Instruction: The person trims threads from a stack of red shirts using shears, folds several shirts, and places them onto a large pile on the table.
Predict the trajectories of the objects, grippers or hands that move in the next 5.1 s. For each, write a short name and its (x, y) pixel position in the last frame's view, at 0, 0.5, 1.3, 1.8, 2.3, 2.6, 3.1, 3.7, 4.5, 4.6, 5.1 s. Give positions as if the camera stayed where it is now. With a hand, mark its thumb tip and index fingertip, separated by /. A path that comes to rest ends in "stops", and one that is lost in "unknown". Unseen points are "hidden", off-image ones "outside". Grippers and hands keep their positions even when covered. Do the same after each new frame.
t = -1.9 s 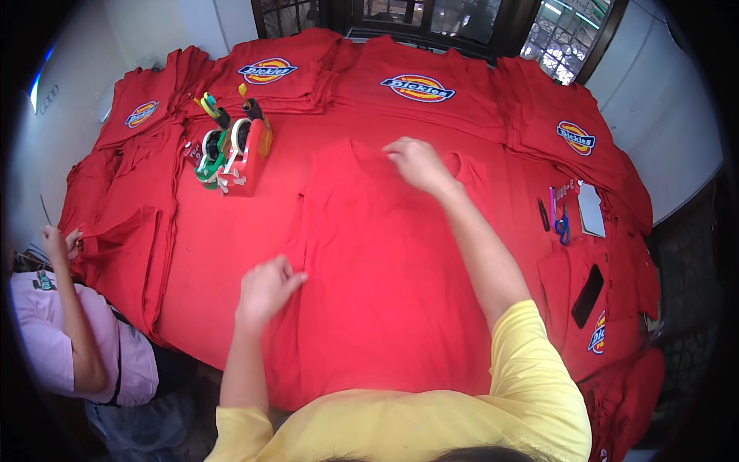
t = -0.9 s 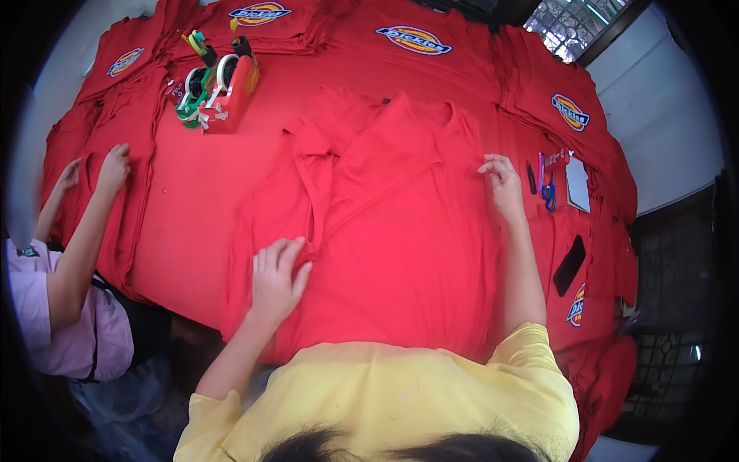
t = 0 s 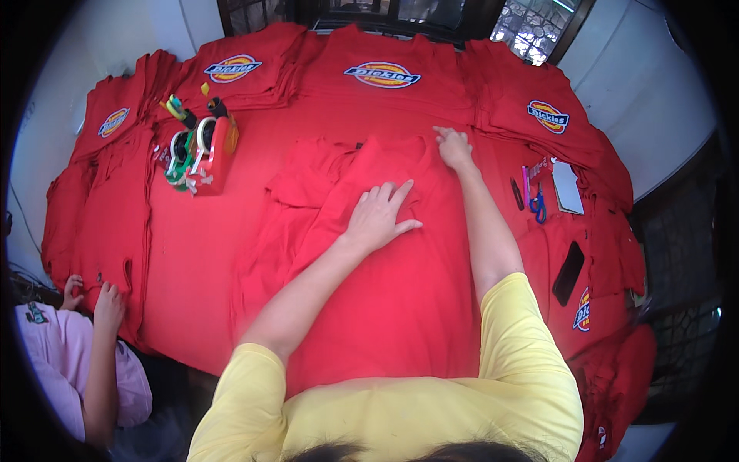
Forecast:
red sleeveless shirt: (387, 266) (375, 262) (375, 286) (384, 284) (382, 290) (382, 291) (384, 291) (384, 284) (385, 286) stops
left hand: (406, 213)/(401, 189) (260, 152)/(258, 145) (257, 197)/(259, 184) (380, 208)/(376, 218) (367, 209)/(365, 213) (383, 214)/(369, 208) (391, 222)/(375, 205) (382, 188)/(374, 194) (382, 184)/(378, 185) (384, 178)/(378, 180) (385, 173)/(376, 175)
right hand: (440, 142)/(437, 133) (446, 167)/(445, 160) (432, 245)/(431, 238) (421, 244)/(424, 239) (423, 245)/(426, 243) (422, 245)/(425, 244) (424, 241)/(428, 239) (397, 202)/(399, 205) (400, 189)/(400, 198) (399, 186)/(402, 194) (404, 179)/(404, 187)

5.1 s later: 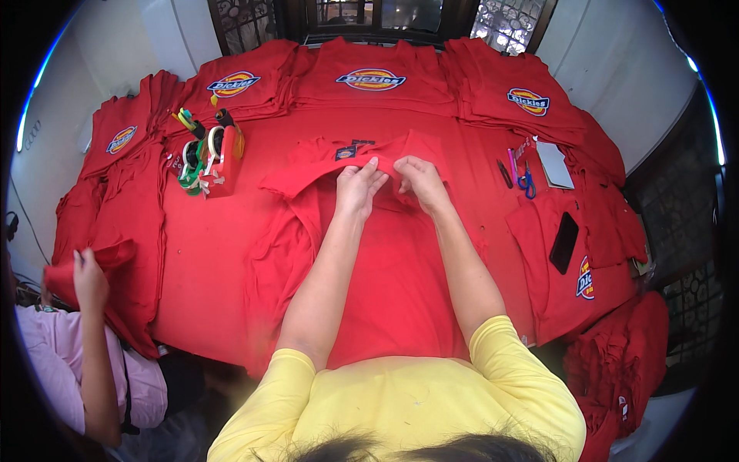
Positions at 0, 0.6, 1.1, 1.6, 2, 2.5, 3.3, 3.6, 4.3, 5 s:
red sleeveless shirt: (388, 263) (395, 259) (396, 256) (367, 265) (343, 268) (344, 253) (346, 248) (371, 269) stops
red tape dispenser: (222, 159) (222, 159) (222, 159) (222, 159) (218, 160) (237, 139) stops
small piece of white tape: hidden hidden hidden hidden hidden (253, 134) (278, 138) (341, 155) (384, 192) (386, 189)
left hand: (376, 159)/(369, 162) (364, 182)/(361, 181) (367, 188)/(365, 187) (370, 211)/(376, 207) (384, 217)/(392, 231) (389, 213)/(399, 208) (385, 213)/(394, 208) (371, 203)/(379, 204) (364, 194)/(377, 194) (381, 192)/(384, 192)
right hand: (393, 163)/(394, 170) (444, 165)/(440, 164) (534, 162)/(530, 160) (310, 152)/(308, 151) (220, 187)/(227, 172) (269, 135)/(270, 129) (285, 134)/(287, 121) (359, 149)/(362, 140) (392, 189)/(396, 184) (390, 190)/(396, 201)

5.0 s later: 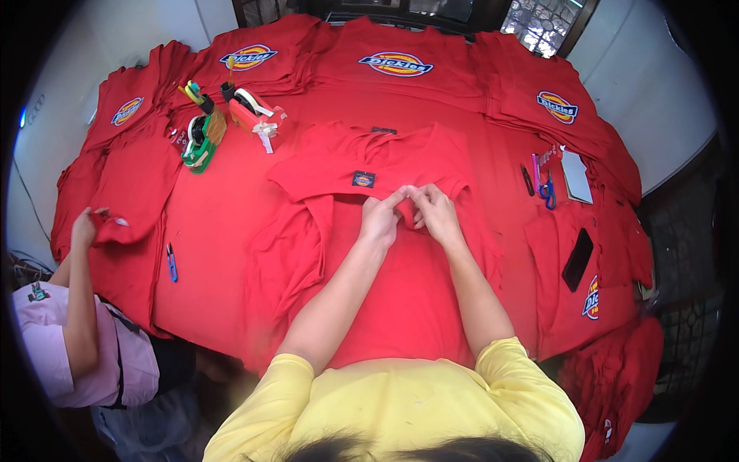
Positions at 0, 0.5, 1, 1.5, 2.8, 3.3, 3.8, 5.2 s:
red sleeveless shirt: (387, 266) (393, 263) (407, 259) (411, 268) (383, 269) (413, 267) (407, 263) (379, 238)
small piece of white tape: (410, 189) (407, 187) (413, 148) (413, 148) (413, 148) hidden hidden hidden
left hand: (400, 188)/(403, 188) (394, 173)/(398, 184) (442, 183)/(446, 164) (387, 162)/(388, 155) (339, 155)/(342, 150) (389, 120)/(394, 111) (468, 236)/(476, 217) (476, 240)/(478, 230)
right hand: (411, 187)/(415, 199) (415, 196)/(417, 192) (492, 259)/(500, 252) (493, 263)/(496, 256) (447, 306)/(443, 301) (498, 258)/(499, 244) (498, 248)/(497, 245) (282, 111)/(283, 109)

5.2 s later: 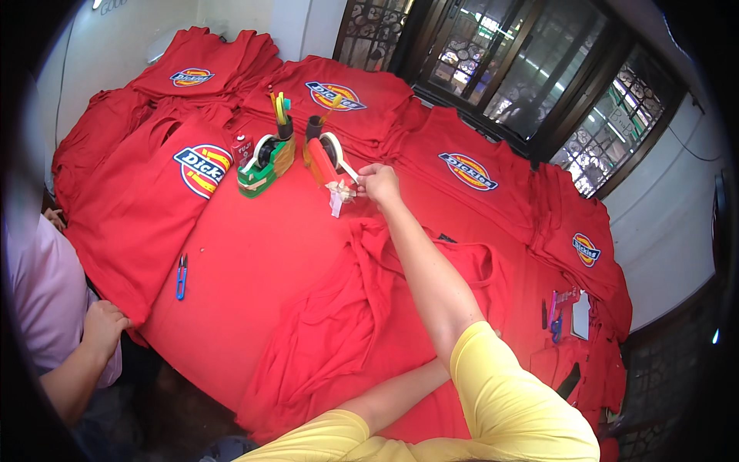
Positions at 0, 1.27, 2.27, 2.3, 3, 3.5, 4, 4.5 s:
red sleeveless shirt: (404, 335) (421, 341) (452, 377) (452, 378) (447, 384) (448, 385) (439, 375) (432, 365)
small piece of white tape: (351, 173) (527, 351) (505, 364) (507, 365) (511, 367) (503, 370) (494, 369) (498, 367)
left hand: (494, 362)/(497, 353) (493, 348)/(493, 343) (506, 339)/(504, 344) (505, 340)/(504, 343) (497, 347)/(495, 346) (502, 350)/(498, 350) (502, 353)/(497, 349) (482, 299)/(467, 290)
right hand: (361, 176)/(361, 174) (527, 351)/(531, 352) (509, 367)/(515, 369) (512, 368)/(516, 369) (514, 367)/(515, 365) (503, 371)/(511, 370) (500, 366)/(515, 351) (495, 368)/(500, 361)

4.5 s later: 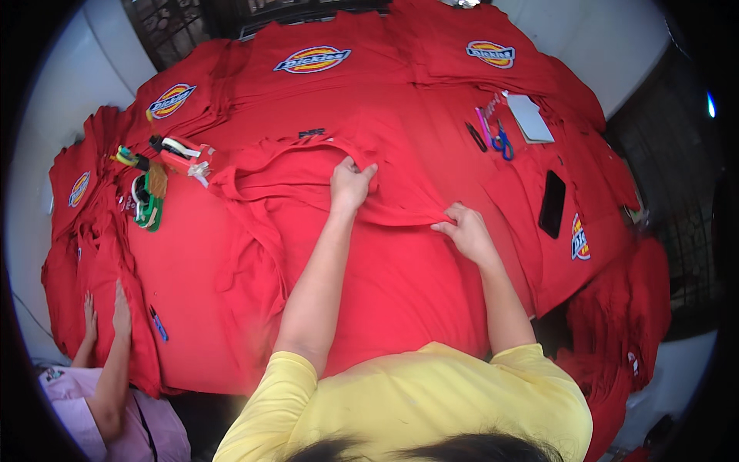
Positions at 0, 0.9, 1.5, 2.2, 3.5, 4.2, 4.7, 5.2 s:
red sleeveless shirt: (369, 254) (343, 270) (323, 276) (323, 292) (361, 268) (330, 279) stops
left hand: (378, 163)/(363, 162) (293, 334)/(267, 311) (231, 311)/(231, 303) (249, 328)/(249, 323) (297, 285)/(289, 266) unknown
right hand: (438, 223)/(443, 212) (279, 192)/(269, 189) (250, 146)/(260, 145) (333, 154)/(326, 146) (463, 224)/(473, 212) (362, 287)/(358, 277) (364, 287)/(369, 275) (364, 287)/(372, 277)

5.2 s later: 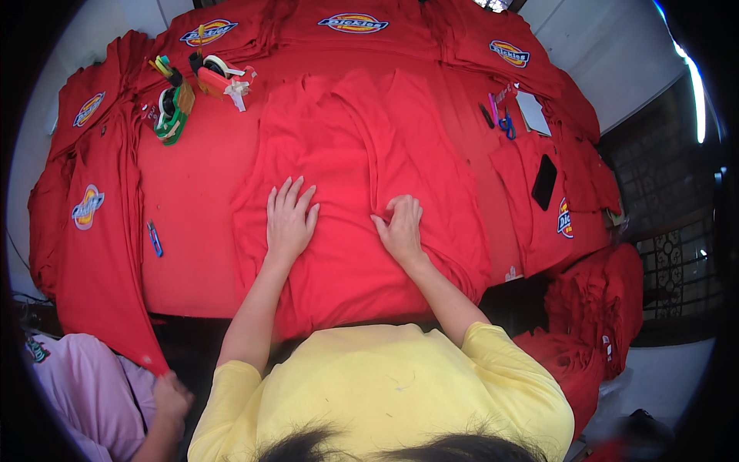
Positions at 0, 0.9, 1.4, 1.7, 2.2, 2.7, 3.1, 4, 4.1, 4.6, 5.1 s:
red sleeveless shirt: (341, 208) (367, 215) (363, 210) (371, 207) (359, 184) (350, 186) (336, 158) (342, 162) (348, 161) (370, 204) (351, 204)
right hand: (377, 217)/(389, 205) (514, 188)/(505, 174) (482, 226)/(477, 225) (530, 173)/(527, 161) (474, 183)/(476, 189) (473, 235)/(467, 224) (474, 172)/(471, 183) (492, 177)/(487, 177) (493, 177)/(486, 176) (522, 239)/(507, 237) (452, 181)/(463, 177)

